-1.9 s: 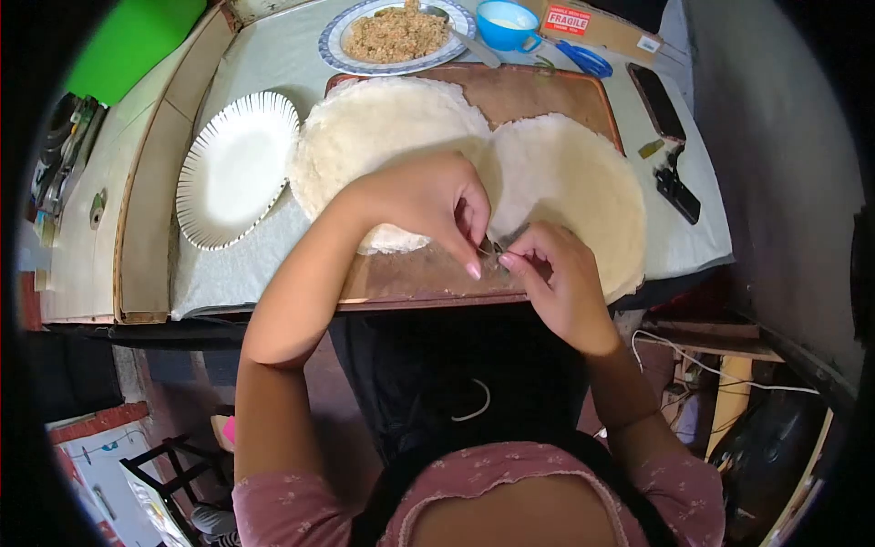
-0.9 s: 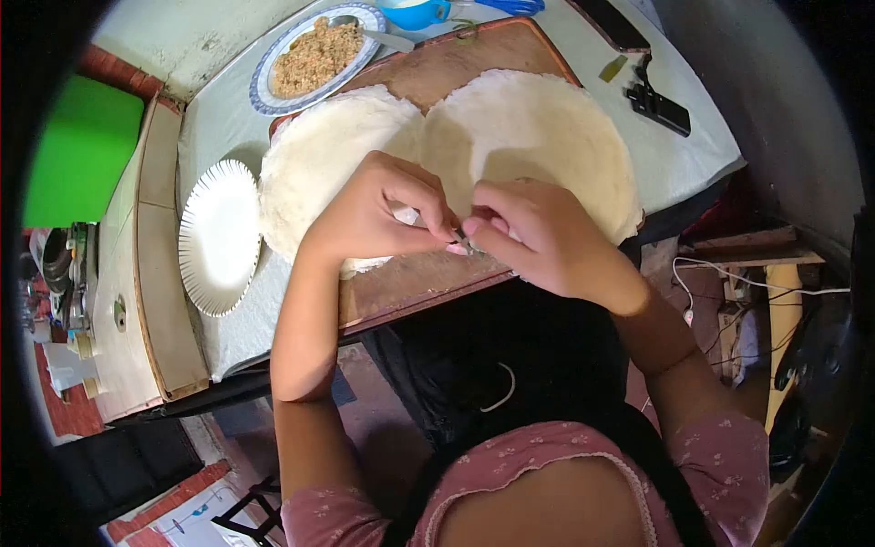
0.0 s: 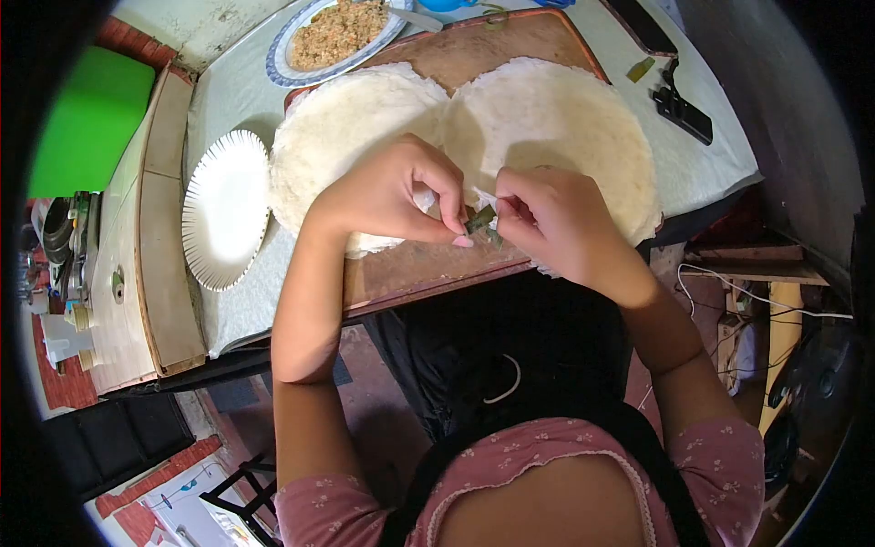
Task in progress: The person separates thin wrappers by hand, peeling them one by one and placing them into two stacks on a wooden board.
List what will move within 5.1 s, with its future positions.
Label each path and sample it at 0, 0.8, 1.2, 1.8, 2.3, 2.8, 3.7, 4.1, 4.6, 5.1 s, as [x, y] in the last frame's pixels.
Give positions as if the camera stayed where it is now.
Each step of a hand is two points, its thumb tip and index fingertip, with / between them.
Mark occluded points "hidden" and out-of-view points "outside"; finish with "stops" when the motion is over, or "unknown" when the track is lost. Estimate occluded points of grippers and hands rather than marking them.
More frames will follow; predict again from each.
thin round wrapper: [552, 146] [556, 142] [557, 135] [559, 135] [551, 125] [567, 113] [591, 114] [578, 110] [580, 139] [650, 113]
small green leaf piece: [480, 219] [515, 185] [529, 161] [517, 166] [574, 139] [634, 129] [616, 124] [609, 122] [685, 135] [753, 107]
left hand: [459, 242]/[446, 230] [483, 199]/[488, 180] [471, 203]/[485, 184] [481, 176]/[472, 92] [480, 180]/[454, 77] [480, 179]/[455, 85] [530, 184]/[498, 138] [550, 168]/[504, 112] unknown
right hand: [503, 216]/[514, 207] [520, 193]/[527, 199] [536, 177]/[538, 186] [516, 182]/[527, 161] [550, 144]/[551, 129] [609, 117]/[607, 115] [556, 143]/[555, 91] [588, 105]/[583, 106] [653, 110]/[635, 110] [723, 79]/[708, 79]

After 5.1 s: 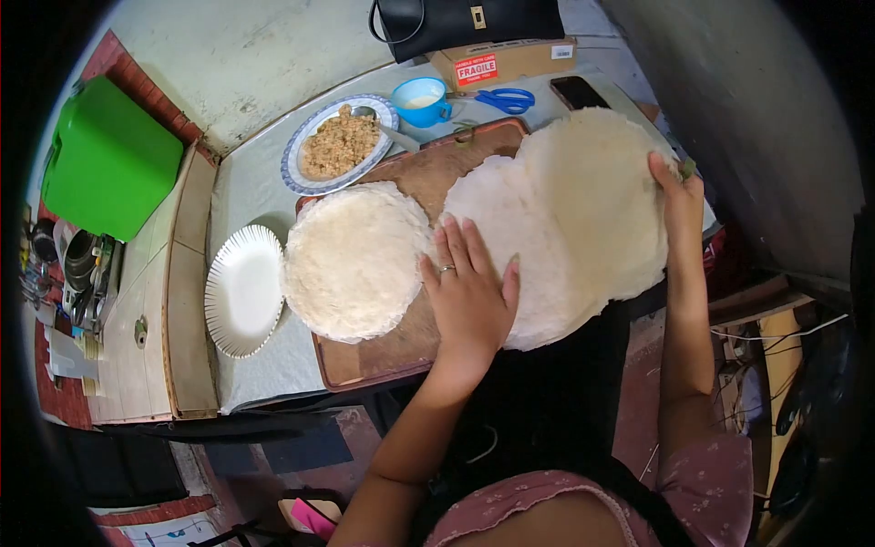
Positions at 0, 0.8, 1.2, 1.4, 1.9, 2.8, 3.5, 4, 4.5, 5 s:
thin round wrapper: [602, 198] [542, 246] [529, 254] [524, 252] [525, 246] [510, 250] stops
small green leaf piece: [686, 168] [527, 322] hidden hidden hidden hidden hidden hidden hidden hidden
long green leaf strip: [451, 323] [451, 323] [451, 323] [451, 323] [451, 323] hidden [486, 320] [490, 317] [489, 322] [493, 328]
left hand: [512, 262]/[466, 224] [460, 274]/[428, 241] [471, 304]/[438, 246] [456, 278]/[426, 240] [444, 238]/[424, 209] [480, 334]/[439, 253] [485, 321]/[441, 255] [488, 313]/[438, 256] [488, 319]/[433, 254] [487, 322]/[421, 255]
right hand: [652, 153]/[645, 154] [514, 327]/[501, 294] [534, 311]/[531, 293] [515, 317]/[514, 295] [529, 337]/[516, 284] [501, 323]/[498, 306] [501, 311]/[509, 305] [507, 297]/[514, 293] [503, 297]/[498, 288] [500, 290]/[501, 279]

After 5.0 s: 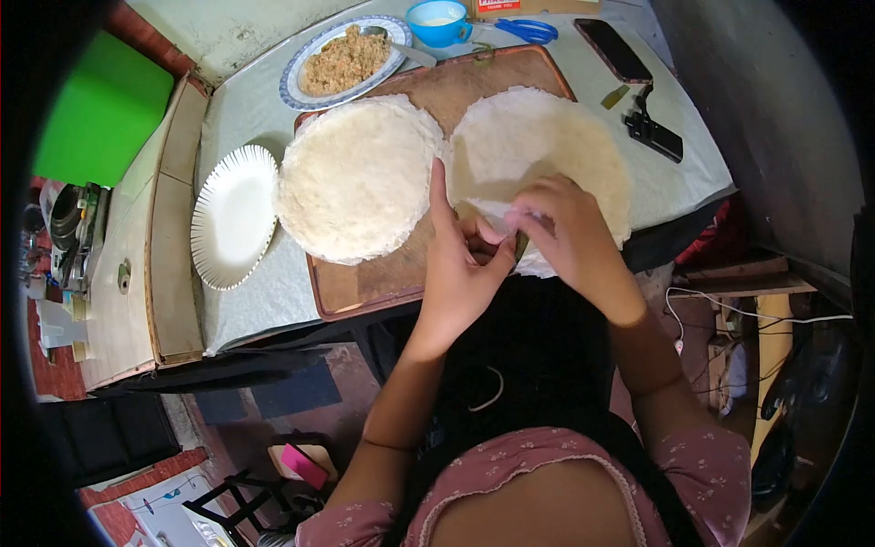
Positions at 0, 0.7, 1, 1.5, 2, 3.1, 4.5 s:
long green leaf strip: [520, 245] [533, 226] [531, 229] [526, 232] [523, 233] [522, 229] [533, 217]
left hand: [504, 245]/[436, 166] [538, 198]/[445, 117] [534, 200]/[478, 113] [526, 199]/[479, 120] [518, 203]/[475, 125] [517, 204]/[477, 127] [519, 205]/[472, 132]
right hand: [522, 209]/[524, 197] [539, 194]/[544, 188] [557, 172]/[560, 171] [561, 177]/[552, 173] [543, 204]/[537, 194] [539, 196]/[538, 180] [548, 217]/[557, 216]

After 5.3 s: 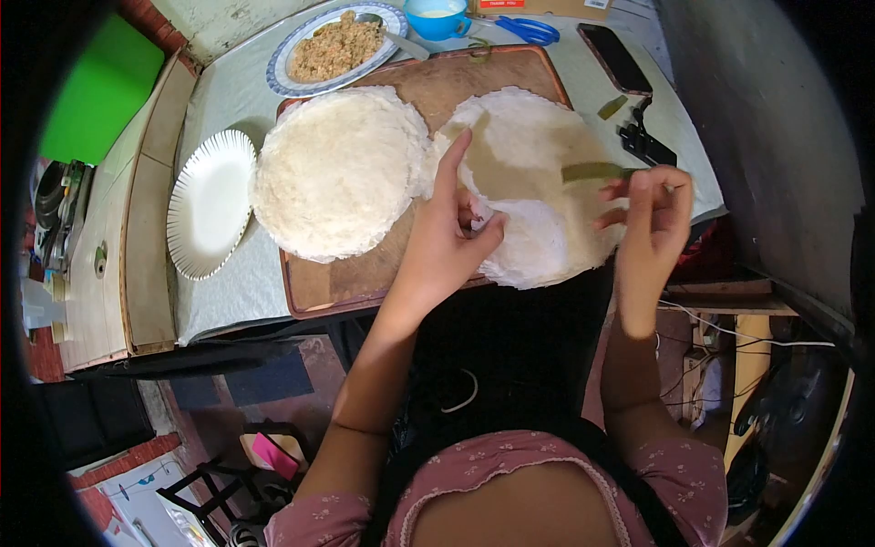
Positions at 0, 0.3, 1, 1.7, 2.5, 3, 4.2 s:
thin round wrapper: [530, 181] [534, 180] [533, 171] [529, 185] [509, 194] [508, 194] [512, 209]
thin round wrapper: hidden hidden hidden hidden hidden [507, 284] [472, 262]
long green leaf strip: [596, 171] [570, 51] stops
left hand: [498, 223]/[462, 135] [498, 217]/[452, 131] [499, 216]/[447, 128] [444, 237]/[478, 213] [470, 258]/[459, 239] [466, 279]/[460, 260] [454, 242]/[446, 216]
right hand: [638, 174]/[641, 175] [642, 152]/[682, 125] [518, 194]/[520, 188] [573, 250]/[576, 191] [487, 250]/[488, 241] [517, 209]/[520, 202] [520, 220]/[525, 208]

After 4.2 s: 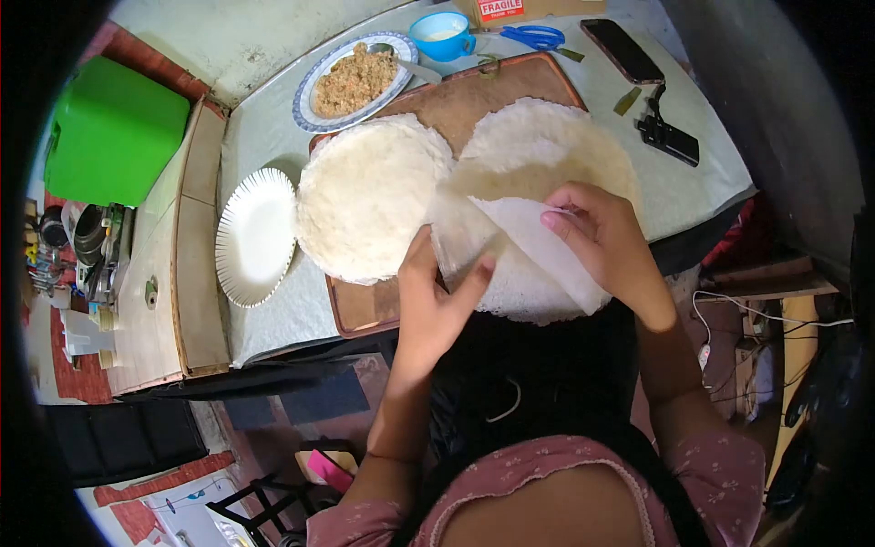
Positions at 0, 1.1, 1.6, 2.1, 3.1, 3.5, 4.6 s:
thin round wrapper: [536, 219] [561, 227] [575, 234] [575, 242] [590, 222] [590, 215] [628, 191]
thin round wrapper: [503, 273] [516, 276] [513, 283] [518, 279] [516, 250] [522, 251] [488, 244]
left hand: [484, 256]/[474, 232] [507, 242]/[488, 221] [487, 255]/[479, 256] [529, 224]/[507, 211] [504, 210]/[474, 217] [522, 194]/[484, 218] [421, 234]/[425, 236]
right hand: [544, 228]/[549, 217] [547, 231]/[565, 231] [562, 214]/[575, 214] [535, 236]/[554, 207] [588, 198]/[598, 188] [562, 159]/[574, 164] [653, 150]/[642, 142]

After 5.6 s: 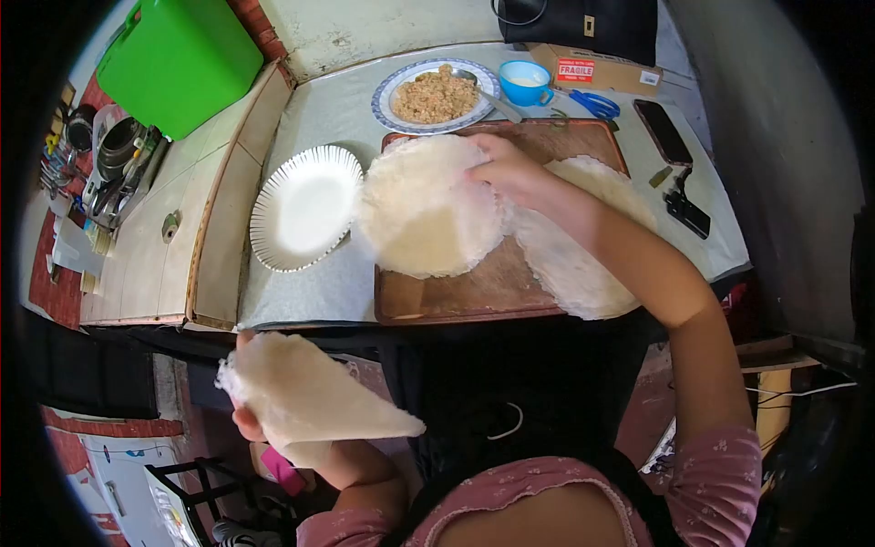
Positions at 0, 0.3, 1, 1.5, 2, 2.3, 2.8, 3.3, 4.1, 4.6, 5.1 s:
thin round wrapper: [428, 205] [461, 204] stops
thin round wrapper: [312, 394] [454, 294] [665, 181] [584, 227] [574, 240] [567, 242] [563, 248] [559, 292] [561, 290] [558, 294] [556, 295]
left hand: [228, 418]/[235, 357] [397, 303]/[407, 243] [602, 154]/[612, 134] [506, 260]/[495, 248] [518, 274]/[512, 273] [510, 275]/[508, 265] [505, 275]/[506, 259] [512, 267]/[504, 257] [488, 280]/[500, 263] [482, 292]/[511, 299] [486, 286]/[507, 301]
right hand: [457, 173]/[452, 151] [476, 180]/[474, 151] [713, 205]/[715, 190] [613, 297]/[613, 288] [580, 319]/[584, 316] [570, 326]/[567, 320] [564, 343]/[560, 334] [561, 389]/[559, 386] [588, 356]/[590, 347] [592, 328]/[595, 321] [593, 326]/[592, 316]

